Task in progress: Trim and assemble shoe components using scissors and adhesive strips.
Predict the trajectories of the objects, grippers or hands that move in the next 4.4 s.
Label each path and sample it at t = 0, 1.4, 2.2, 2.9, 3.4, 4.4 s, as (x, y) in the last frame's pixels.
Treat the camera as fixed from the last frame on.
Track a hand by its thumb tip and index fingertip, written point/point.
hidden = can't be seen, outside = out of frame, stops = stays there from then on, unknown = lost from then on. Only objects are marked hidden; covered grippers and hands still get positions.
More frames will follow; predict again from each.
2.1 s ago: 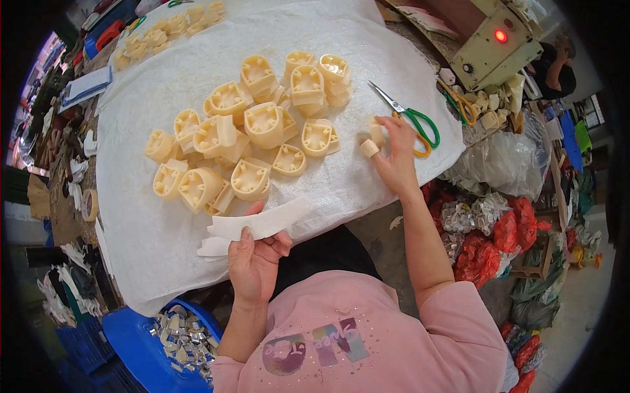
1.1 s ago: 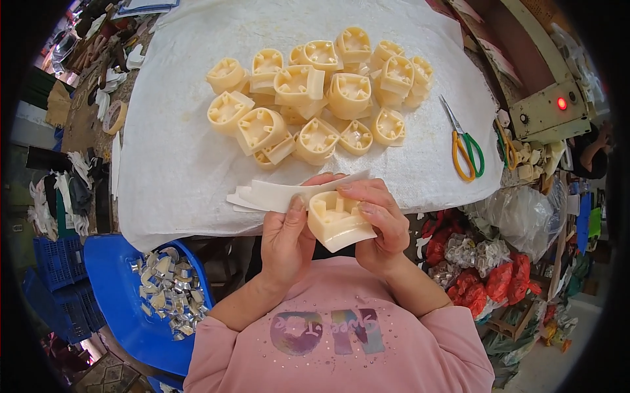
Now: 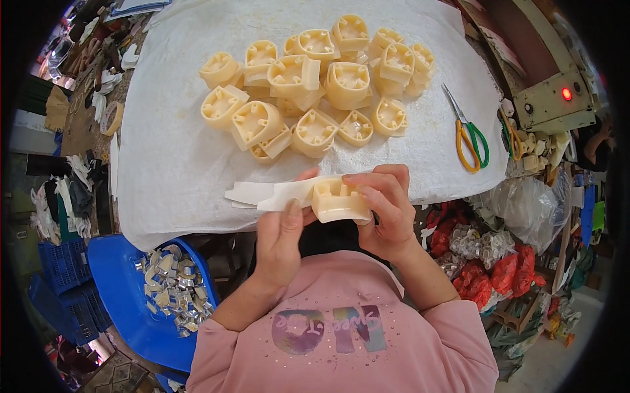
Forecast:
cream plastic shoe heel: (339, 200) (331, 211) (334, 215) (337, 223) (338, 233) (317, 201)
stack of white curved strips: (264, 194) (277, 191) stops
white-backed silver wrap strip: (300, 194) (312, 224) (321, 222) (321, 220) (326, 224) (340, 177)
left hand: (286, 196)/(308, 172) (305, 209)/(331, 192) (318, 213)/(330, 189) (325, 226)/(320, 216) (336, 223)/(320, 223) (306, 218)/(309, 216)
right hand: (353, 204)/(353, 188) (352, 225)/(334, 218) (355, 225)/(340, 219) (370, 234)/(341, 215) (369, 237)/(338, 222) (374, 235)/(384, 199)

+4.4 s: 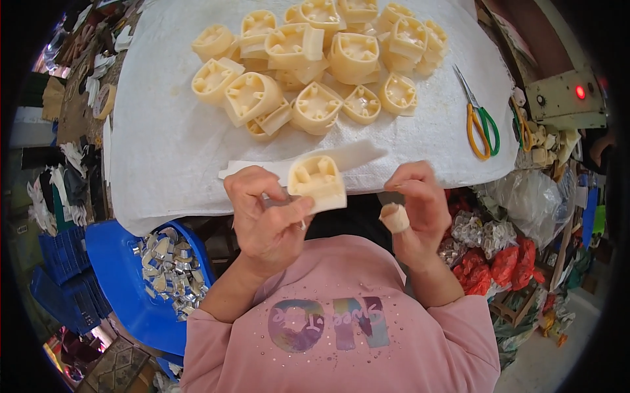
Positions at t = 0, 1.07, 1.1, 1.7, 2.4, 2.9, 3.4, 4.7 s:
cream plastic shoe heel: (317, 183) (346, 208) (345, 209) (362, 237) (341, 217) (343, 208) (357, 218) (361, 210)
white-backed silver wrap strip: (343, 157) (365, 191) (364, 191) (359, 192) (357, 202) (351, 199) (369, 222) (346, 196)
left hand: (305, 202)/(308, 201) (332, 225)/(339, 226) (330, 225)/(339, 226) (348, 259)/(358, 262) (330, 235)/(338, 232) (324, 233)/(347, 221) (341, 228)/(350, 227) (353, 203)/(347, 197)
right hand: (379, 223)/(391, 183) (382, 185)/(364, 185) (382, 184)/(364, 185) (365, 167)/(353, 173) (388, 201)/(371, 200) (377, 207)/(355, 203) (370, 220)/(354, 175) (364, 193)/(361, 192)

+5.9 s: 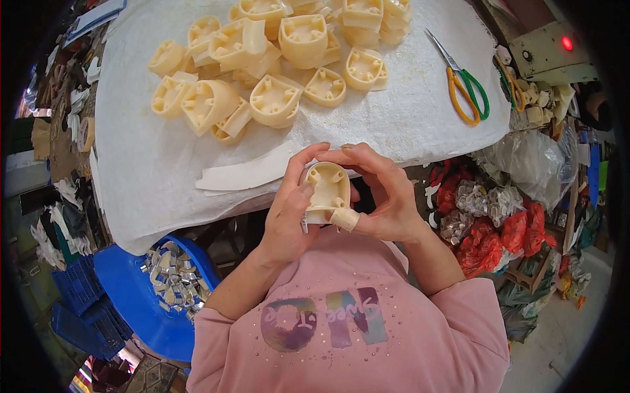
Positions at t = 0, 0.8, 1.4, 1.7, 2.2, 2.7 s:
cream plastic shoe heel: (326, 192) (320, 199) (331, 208) (317, 190) (305, 180) (306, 181)
white-backed silver wrap strip: (311, 165) (316, 171) (333, 232) (321, 202) (300, 152) (297, 153)
left hand: (309, 179)/(324, 144) (300, 174)/(322, 143) (316, 174)/(328, 139) (298, 159)/(297, 124) (269, 155)/(298, 139) (269, 157)/(293, 139)
right hand: (329, 219)/(339, 145) (335, 193)/(326, 157) (322, 181)/(314, 178) (319, 180)/(301, 150) (335, 180)/(308, 143) (322, 179)/(307, 148)

